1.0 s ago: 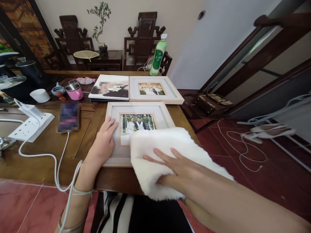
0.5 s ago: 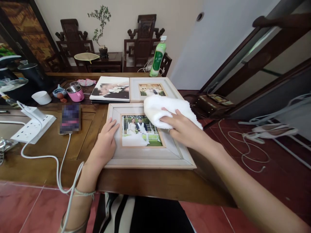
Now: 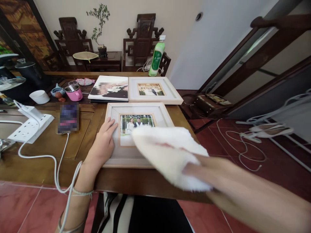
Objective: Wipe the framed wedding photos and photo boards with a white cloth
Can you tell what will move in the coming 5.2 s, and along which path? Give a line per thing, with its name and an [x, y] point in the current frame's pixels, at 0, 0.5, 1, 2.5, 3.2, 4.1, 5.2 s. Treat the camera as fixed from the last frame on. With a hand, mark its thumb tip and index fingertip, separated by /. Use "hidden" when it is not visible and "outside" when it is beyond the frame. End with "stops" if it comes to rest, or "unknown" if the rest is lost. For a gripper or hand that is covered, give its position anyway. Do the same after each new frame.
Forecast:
white fluffy cloth: [171, 154] [170, 123] [169, 123] [170, 134] [156, 109] [148, 108] [146, 109]
left hand: [109, 135]/[118, 124] [109, 136]/[119, 124] [109, 136]/[119, 124] [113, 134]/[118, 123] [115, 134]/[118, 123] [111, 135]/[118, 123] [115, 132]/[119, 120]
right hand: [198, 179]/[168, 173] [172, 143]/[153, 140] [174, 143]/[153, 135] [172, 156]/[152, 151] [152, 124]/[138, 114] [149, 124]/[132, 116] [145, 125]/[129, 119]

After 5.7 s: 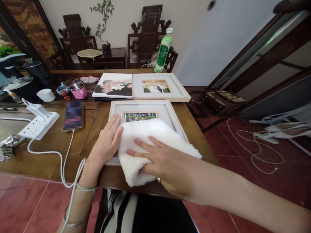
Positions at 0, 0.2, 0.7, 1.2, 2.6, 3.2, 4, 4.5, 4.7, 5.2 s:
white fluffy cloth: [152, 148] [157, 136] [138, 109] [153, 143] [182, 131] [173, 111] [149, 141] [175, 138] [170, 121] [137, 107]
left hand: [121, 127]/[122, 116] [123, 130]/[123, 120] [122, 127]/[117, 108] [122, 129]/[123, 120] [114, 132]/[123, 121] [114, 134]/[123, 123] [114, 132]/[124, 121] [114, 133]/[123, 122] [114, 133]/[122, 122] [115, 133]/[125, 121]
right hand: [160, 173]/[134, 174] [169, 155]/[142, 157] [135, 125]/[121, 124] [154, 168]/[132, 164] [186, 151]/[161, 151] [168, 127]/[151, 121] [153, 166]/[128, 162] [192, 164]/[168, 167] [174, 141]/[154, 138] [140, 124]/[123, 121]

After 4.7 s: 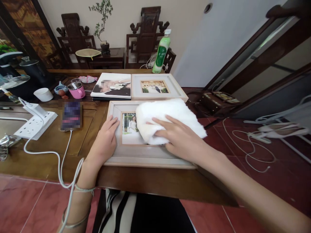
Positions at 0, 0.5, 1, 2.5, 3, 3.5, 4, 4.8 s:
white fluffy cloth: [168, 120] [136, 107] [175, 115] [170, 116] [175, 126] [172, 119] [175, 127] [173, 128]
right hand: [172, 140]/[153, 138] [139, 124]/[122, 121] [182, 134]/[163, 137] [170, 130]/[154, 124] [180, 144]/[158, 140] [176, 136]/[157, 130] [182, 146]/[157, 140] [173, 146]/[152, 139]

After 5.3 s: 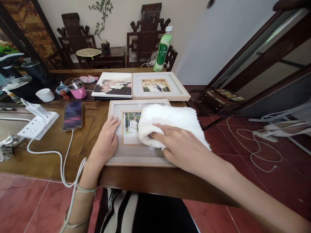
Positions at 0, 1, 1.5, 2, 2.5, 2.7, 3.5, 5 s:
white fluffy cloth: [170, 125] [182, 102] [168, 103] [169, 119] [177, 116] [184, 154] [168, 118] [158, 141]
right hand: [170, 144]/[150, 137] [202, 115]/[180, 117] [167, 118]/[152, 115] [179, 133]/[154, 130] [173, 134]/[156, 131] [199, 170]/[164, 170] [166, 135]/[148, 131] [183, 161]/[146, 153]

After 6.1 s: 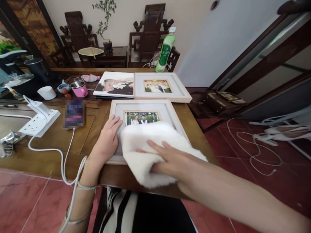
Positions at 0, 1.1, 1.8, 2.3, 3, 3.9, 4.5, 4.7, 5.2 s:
white fluffy cloth: [156, 150] [158, 135] [161, 146] [152, 116] [157, 150] [165, 139] [155, 100] [128, 109] [174, 107]
left hand: [114, 133]/[124, 122] [113, 133]/[122, 122] [113, 133]/[123, 122] [113, 133]/[123, 122] [114, 132]/[123, 121] [120, 127]/[121, 116] [113, 135]/[129, 125] [115, 135]/[130, 131] [114, 135]/[129, 132]
right hand: [175, 171]/[136, 170] [169, 154]/[139, 152] [160, 170]/[141, 169] [157, 133]/[134, 127] [177, 176]/[141, 175] [169, 160]/[148, 164] [167, 118]/[144, 112] [133, 120]/[115, 119] [180, 117]/[160, 120]

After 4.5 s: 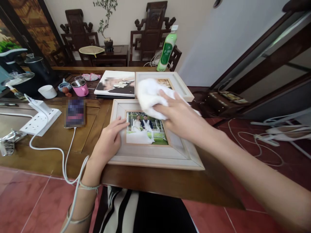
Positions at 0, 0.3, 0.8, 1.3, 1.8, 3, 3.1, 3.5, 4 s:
white fluffy cloth: [158, 98] [130, 108] [176, 106] [176, 111] [176, 117] [188, 155] [183, 148] [171, 109] [184, 153]
left hand: [115, 134]/[130, 125] [116, 134]/[132, 130] [115, 134]/[131, 131] [115, 134]/[130, 130] [115, 134]/[131, 130] [116, 132]/[126, 123] stops
right hand: [170, 117]/[146, 111] [135, 119]/[117, 118] [183, 117]/[162, 119] unknown

